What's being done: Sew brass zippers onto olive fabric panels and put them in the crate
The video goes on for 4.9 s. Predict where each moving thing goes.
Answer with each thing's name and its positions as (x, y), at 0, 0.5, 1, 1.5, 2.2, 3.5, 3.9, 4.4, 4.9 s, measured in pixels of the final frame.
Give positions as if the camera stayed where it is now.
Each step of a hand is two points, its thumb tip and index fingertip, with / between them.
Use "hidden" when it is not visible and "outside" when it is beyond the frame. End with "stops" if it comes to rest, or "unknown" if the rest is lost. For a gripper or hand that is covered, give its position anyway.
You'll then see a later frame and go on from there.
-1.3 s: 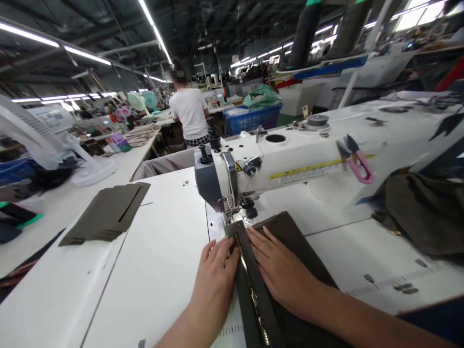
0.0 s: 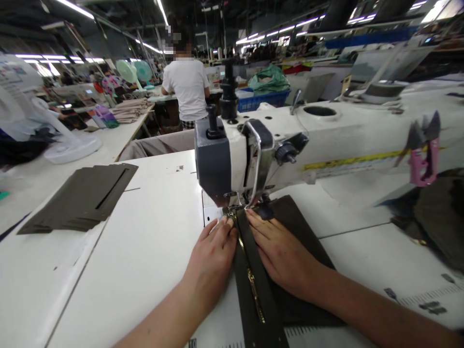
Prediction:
olive fabric panel with brass zipper: (266, 271) (267, 267) (261, 246) (268, 244) (260, 226) (255, 225) (255, 224) (259, 218) (259, 224)
left hand: (231, 240)/(241, 231) (235, 238)/(242, 230) (232, 241)/(240, 235) (232, 260)/(245, 249) (230, 231)/(236, 228) (239, 245)/(233, 252) (234, 254)/(239, 256) (237, 254)/(245, 254) (225, 258)/(232, 244)
right hand: (256, 243)/(237, 222) (254, 240)/(237, 221) (253, 244)/(234, 225) (271, 280)/(244, 248) (259, 249)/(234, 224) (231, 223)/(229, 225) (241, 211)/(238, 215) (248, 202)/(246, 207) (256, 241)/(239, 233)

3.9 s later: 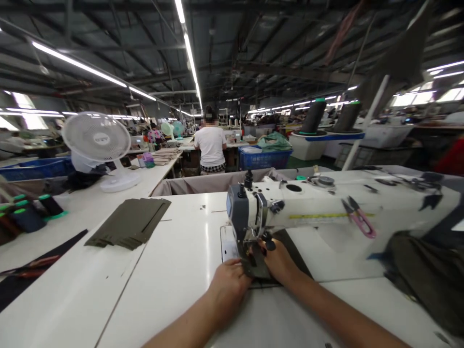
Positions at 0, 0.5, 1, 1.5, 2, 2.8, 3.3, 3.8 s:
olive fabric panel with brass zipper: (267, 259) (270, 255) (270, 258) (273, 256) (274, 254) (266, 249) stops
left hand: (250, 282)/(255, 286) (253, 281)/(259, 284) (244, 284)/(249, 272) (251, 280)/(257, 274) (250, 268)/(256, 263) (245, 256)/(248, 258) stops
right hand: (256, 247)/(253, 251) (261, 242)/(260, 247) (268, 274)/(254, 265) (269, 278)/(252, 265) (266, 265)/(251, 258) (262, 253)/(257, 258) (261, 252)/(259, 260) (260, 251)/(256, 256)

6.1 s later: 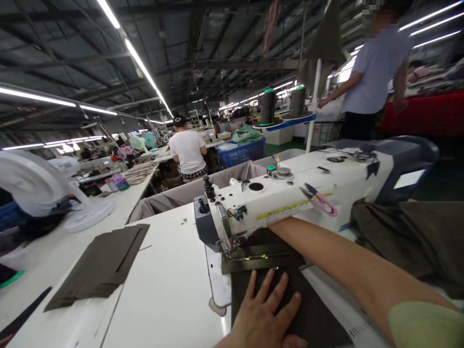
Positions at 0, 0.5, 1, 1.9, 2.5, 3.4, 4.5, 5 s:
olive fabric panel with brass zipper: (270, 276) (273, 271) (273, 277) (269, 276) (268, 269) (265, 267) (254, 319) (250, 319)
left hand: outside/(303, 298) (303, 337)/(303, 287) (227, 277)/(230, 268) (232, 275)/(234, 268) (230, 268)/(234, 268) (226, 268)/(230, 268) (253, 307)/(254, 307) (247, 297)/(250, 294)

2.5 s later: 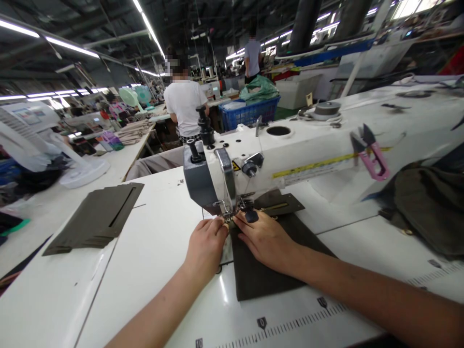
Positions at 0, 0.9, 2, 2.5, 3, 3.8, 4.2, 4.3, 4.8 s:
olive fabric panel with brass zipper: (268, 234) (266, 232) (249, 281) (245, 283) (252, 296) (270, 261) (266, 272) stops
left hand: (226, 230)/(230, 231) (222, 231)/(226, 230) (250, 272)/(249, 270) (244, 263)/(247, 259) (240, 254)/(250, 249) (226, 270)/(238, 272) (227, 259)/(236, 250) stops
right hand: (240, 233)/(232, 222) (262, 218)/(252, 209) (278, 288)/(267, 283) (278, 252)/(272, 255) (273, 297)/(260, 293) unknown

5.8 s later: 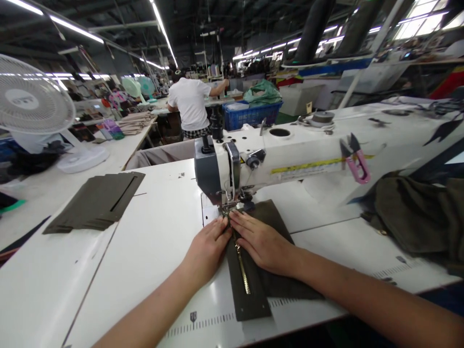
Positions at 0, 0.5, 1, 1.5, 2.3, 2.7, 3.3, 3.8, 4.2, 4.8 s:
olive fabric panel with brass zipper: (257, 256) (258, 257) (253, 243) (253, 239) (245, 227) (244, 227) (248, 221) (251, 220) (251, 214) (255, 219)
left hand: (226, 240)/(234, 231) (227, 239)/(235, 229) (228, 228)/(234, 222) (226, 246)/(236, 238) (219, 232)/(227, 228) (218, 236)/(231, 224) (221, 236)/(233, 227) (225, 250)/(235, 241) (231, 245)/(233, 234) (230, 244)/(236, 239)
right hand: (240, 239)/(229, 222) (240, 239)/(231, 221) (236, 226)/(227, 215) (239, 242)/(232, 222) (232, 216)/(232, 215) (233, 210)/(236, 212) (235, 203)/(238, 205) (243, 252)/(232, 238) (239, 236)/(232, 237) (247, 243)/(236, 236)

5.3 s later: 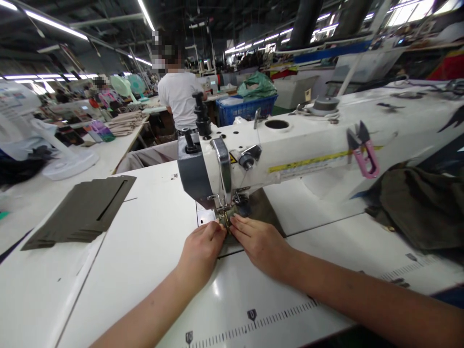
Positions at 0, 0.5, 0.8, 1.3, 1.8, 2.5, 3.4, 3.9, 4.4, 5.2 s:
olive fabric panel with brass zipper: (248, 215) (242, 214) (239, 214) (240, 214) (240, 212) (251, 210) (263, 240) (262, 236) (266, 239) (263, 233)
left hand: (224, 235)/(228, 233) (219, 233)/(227, 227) (221, 230)/(227, 229) (220, 225)/(223, 228) (218, 225)/(222, 227) (249, 252)/(252, 232) (221, 246)/(225, 279) (293, 300)/(294, 252) (224, 243)/(230, 238) (221, 231)/(227, 228)
right hand: (240, 235)/(228, 228) (228, 231)/(225, 221) (231, 228)/(225, 221) (230, 224)/(229, 223) (229, 222)/(229, 222) (268, 230)/(265, 232) unknown

